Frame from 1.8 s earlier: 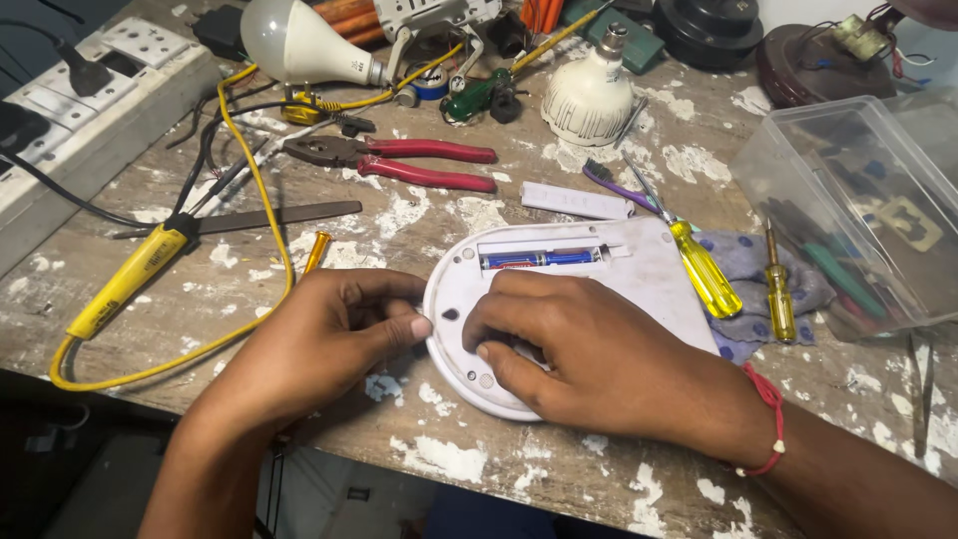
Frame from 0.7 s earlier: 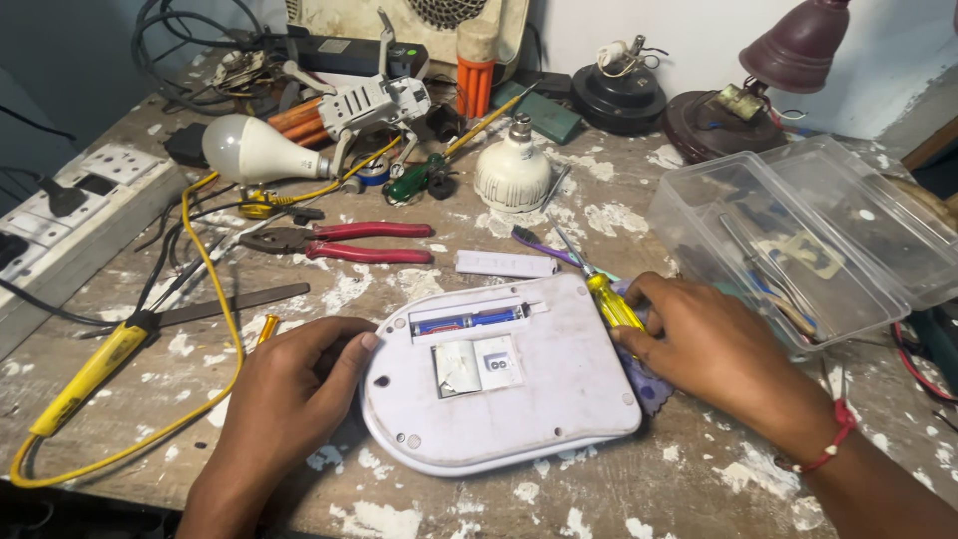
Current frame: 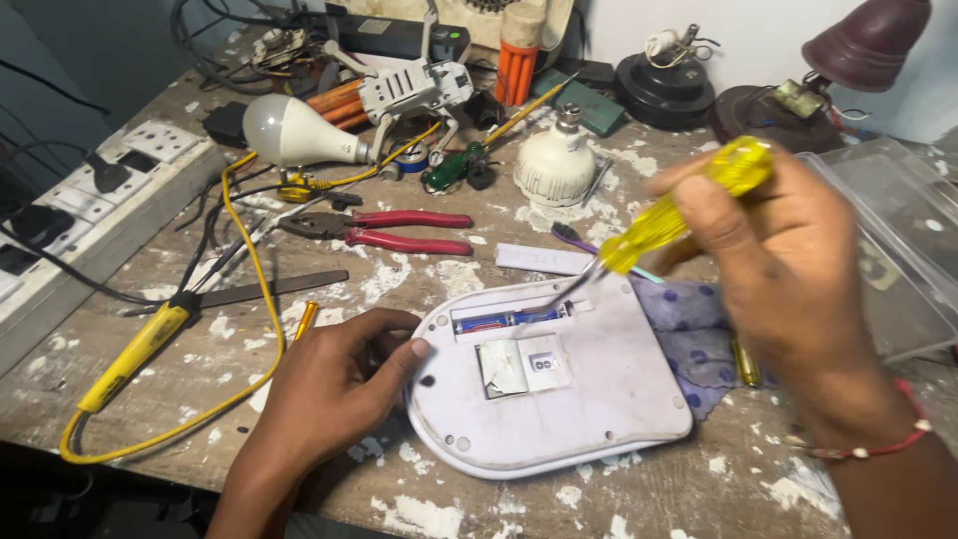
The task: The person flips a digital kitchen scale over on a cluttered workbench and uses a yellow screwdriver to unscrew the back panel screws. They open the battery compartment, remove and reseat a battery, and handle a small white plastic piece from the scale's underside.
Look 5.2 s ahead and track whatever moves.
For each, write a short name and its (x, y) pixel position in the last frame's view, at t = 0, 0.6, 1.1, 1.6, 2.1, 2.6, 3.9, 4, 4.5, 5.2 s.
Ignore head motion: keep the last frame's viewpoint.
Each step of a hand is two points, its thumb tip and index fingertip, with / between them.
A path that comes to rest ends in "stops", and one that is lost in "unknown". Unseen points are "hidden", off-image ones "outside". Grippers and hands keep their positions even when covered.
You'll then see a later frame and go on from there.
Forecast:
white digital kitchen scale: (543, 374) (542, 349) (538, 342) (503, 362) stops
large yellow-handled screwdriver: (636, 241) (529, 188) (515, 176) (490, 207) (430, 203) (347, 189) (323, 166) (302, 170) (282, 156) (244, 139)
left hand: (422, 350)/(416, 320) (426, 276)/(416, 249) (411, 276)/(414, 264) (390, 370)/(393, 259) (407, 411)/(364, 263) (404, 415)/(362, 268) (393, 410)/(339, 260) (388, 408)/(332, 259) (374, 405)/(317, 249) (364, 405)/(306, 249)
right hand: (695, 187)/(676, 188) (566, 158)/(552, 148) (551, 154)/(544, 142) (538, 183)/(532, 159) (469, 184)/(469, 155) (390, 226)/(384, 93) (366, 179)/(377, 17) (362, 162)/(365, 7) (331, 181)/(335, 34) (315, 155)/(324, 36)

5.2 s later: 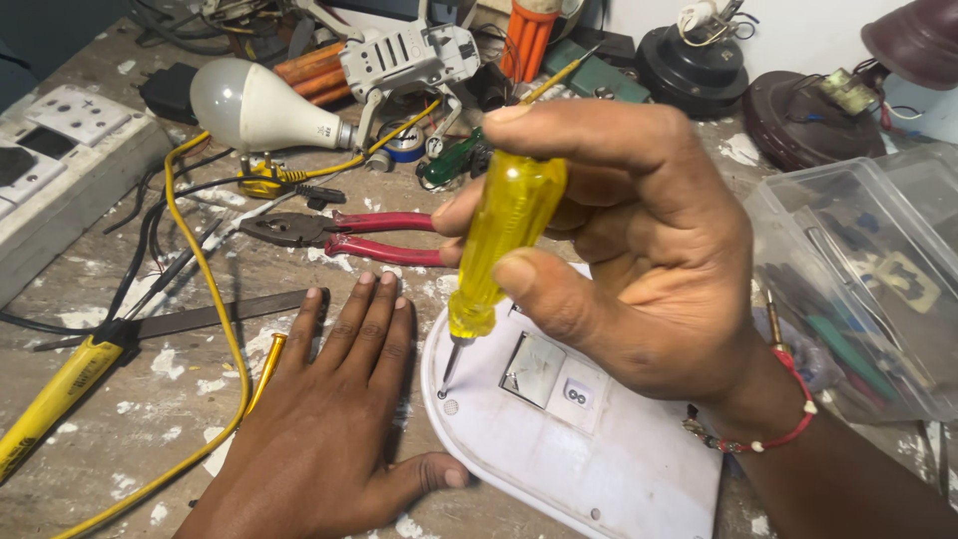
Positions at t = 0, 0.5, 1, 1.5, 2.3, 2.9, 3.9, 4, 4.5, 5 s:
large yellow-handled screwdriver: (481, 281) (497, 295) (492, 333) (478, 320) (404, 352) (407, 355) (413, 364) (412, 369) (389, 360) (408, 355)
left hand: (469, 473)/(390, 298) (474, 492)/(390, 307) (464, 513)/(381, 336) (452, 520)/(373, 338) (430, 527)/(359, 344) (431, 526)/(352, 341) (423, 530)/(351, 338) stops
right hand: (519, 274)/(540, 140) (548, 275)/(534, 119) (524, 299)/(566, 154) (497, 313)/(580, 165) (457, 364)/(491, 218) (406, 369)/(403, 181) (470, 349)/(458, 194) (450, 364)/(471, 192) (410, 373)/(381, 157) (423, 373)/(430, 206)

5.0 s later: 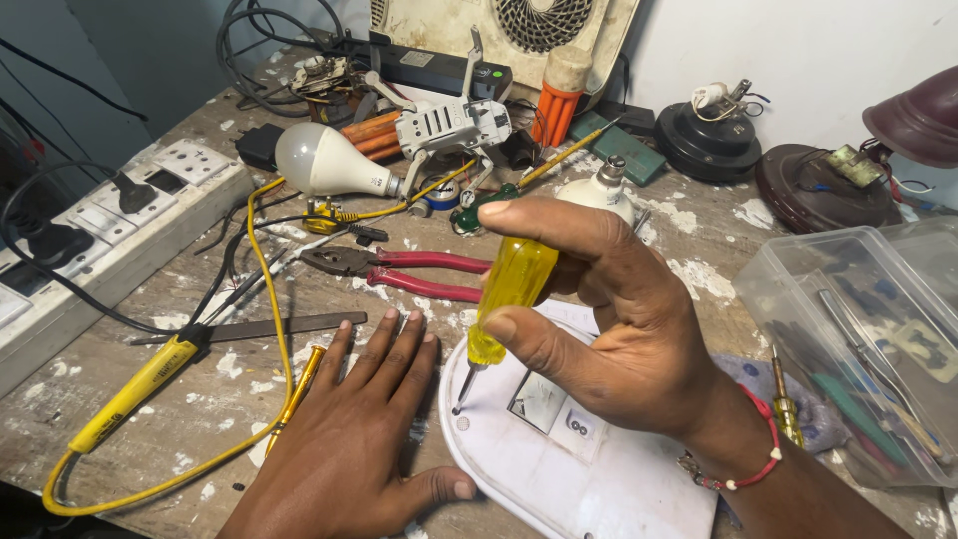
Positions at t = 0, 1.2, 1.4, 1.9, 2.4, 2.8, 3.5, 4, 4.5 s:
large yellow-handled screwdriver: (495, 320) (484, 329) (495, 326) (480, 328) (452, 330) (463, 339) (466, 346) (474, 353) (473, 351)
left hand: (476, 490)/(427, 334) (471, 491)/(419, 337) (467, 492)/(417, 336) (461, 491)/(412, 339) (451, 495)/(403, 341) (459, 500)/(408, 343) stops
right hand: (502, 335)/(517, 234) (521, 325)/(506, 224) (503, 336)/(508, 219) (496, 335)/(491, 218) (498, 333)/(504, 224) (512, 331)/(485, 235) (461, 346)/(465, 241) (494, 352)/(491, 254) (535, 341)/(489, 259)

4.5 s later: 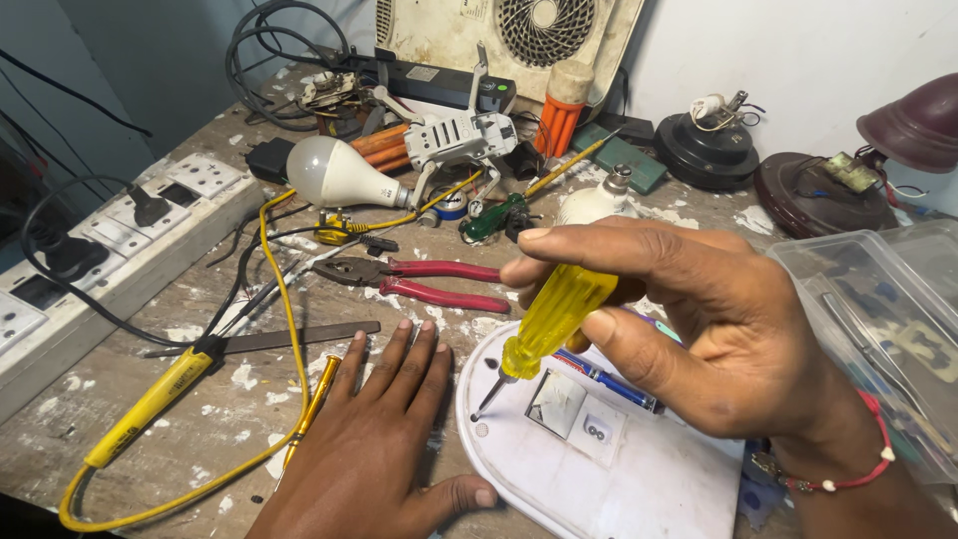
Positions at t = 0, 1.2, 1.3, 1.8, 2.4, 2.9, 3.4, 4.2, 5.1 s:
large yellow-handled screwdriver: (536, 335) (547, 333) (543, 336) (536, 342) (567, 307) (677, 246) (681, 337) (620, 301) (573, 318)
left hand: (493, 500)/(438, 349) (494, 500)/(438, 347) (494, 497)/(438, 347) (496, 495)/(437, 347) (507, 491)/(455, 335) (525, 483)/(473, 320) (530, 512)/(476, 350) (522, 505)/(478, 331) (523, 499)/(460, 333)
right hand: (595, 325)/(551, 246) (566, 336)/(536, 225) (580, 343)/(540, 220) (559, 364)/(531, 242) (582, 325)/(557, 227) (666, 292)/(648, 172) (642, 407)/(631, 239) (587, 373)/(562, 225) (619, 331)/(572, 209)

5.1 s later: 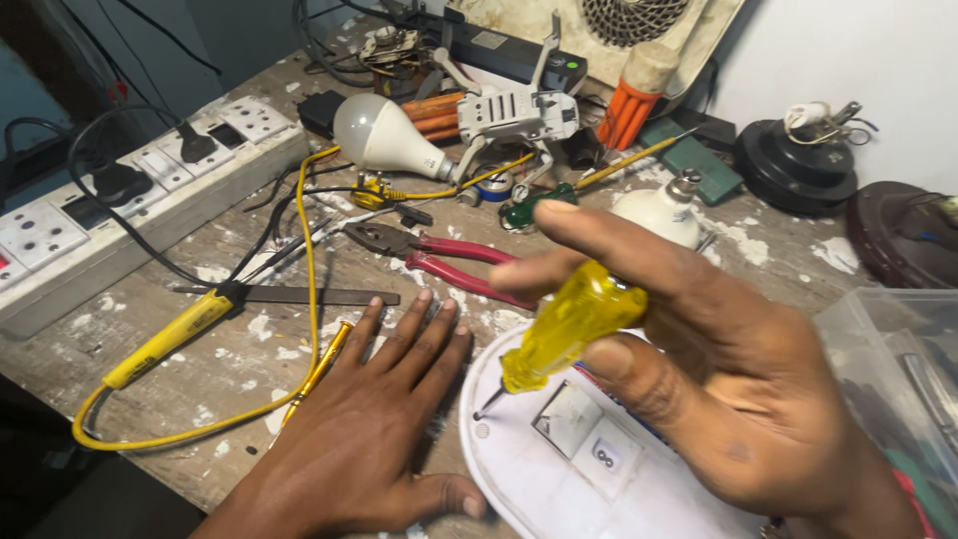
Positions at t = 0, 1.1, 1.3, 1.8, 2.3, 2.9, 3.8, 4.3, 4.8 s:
white digital kitchen scale: (602, 466) (602, 466) (602, 466) (607, 484) (622, 469) (618, 476) (595, 481) (600, 482) (611, 473)
large yellow-handled screwdriver: (546, 347) (533, 339) (525, 361) (569, 388) (661, 394) (794, 439) (864, 490) outside (937, 527)
left hand: (486, 507)/(456, 326) (456, 504)/(454, 353) (463, 530)/(452, 370) outside/(464, 391) (454, 396)/(483, 379) (462, 376)/(489, 360) (470, 374)/(493, 358) (475, 374)/(498, 355) (478, 377)/(503, 362)
right hand: (595, 372)/(570, 225) (553, 350)/(587, 222) (536, 358)/(569, 224) (602, 370)/(653, 207) (696, 378)/(778, 203) (806, 403)/(901, 229) outside/(890, 324) unknown

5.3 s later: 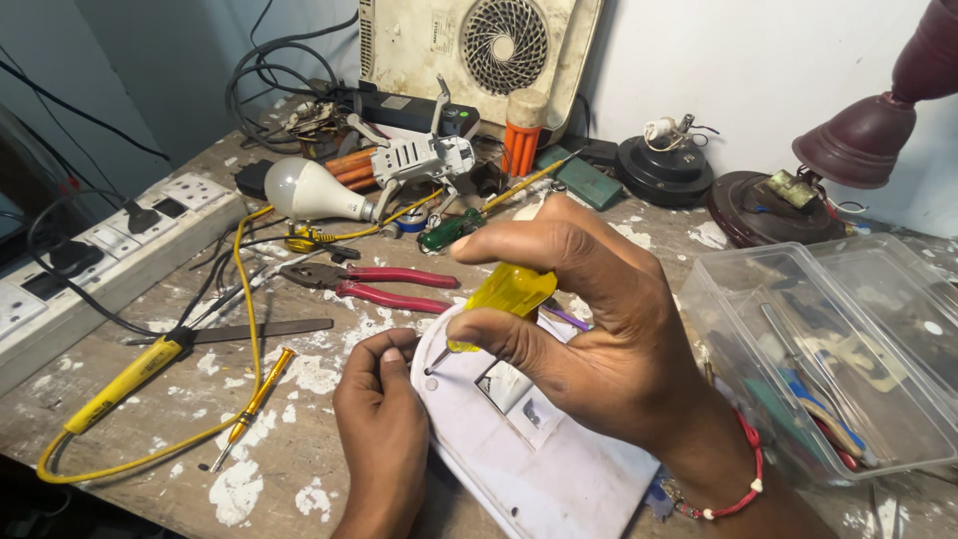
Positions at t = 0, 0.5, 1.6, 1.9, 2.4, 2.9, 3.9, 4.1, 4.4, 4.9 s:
white digital kitchen scale: (533, 428) (526, 426) (451, 422) (429, 433) (418, 433) (422, 430) (497, 470) (511, 484) (536, 505) (541, 508)
large yellow-handled screwdriver: (486, 314) (459, 315) (436, 327) (398, 301) (397, 331) (423, 329) (586, 333) (677, 357) (670, 365) (621, 331)
left hand: (392, 350)/(415, 340) (392, 352)/(414, 342) (368, 353)/(390, 341) (358, 352)/(382, 342) (352, 352)/(377, 340) (354, 351)/(378, 339) (379, 368)/(396, 355) (393, 374)/(401, 355) (411, 384)/(411, 354) (429, 400)/(423, 336)
right hand: (454, 338)/(466, 248) (459, 343)/(442, 239) (505, 341)/(468, 287) (456, 305)/(440, 259) (446, 357)/(401, 285) (410, 307)/(489, 312) (592, 307)/(642, 291) (722, 334)/(749, 346) (726, 370)/(695, 381) (628, 360)/(628, 344)

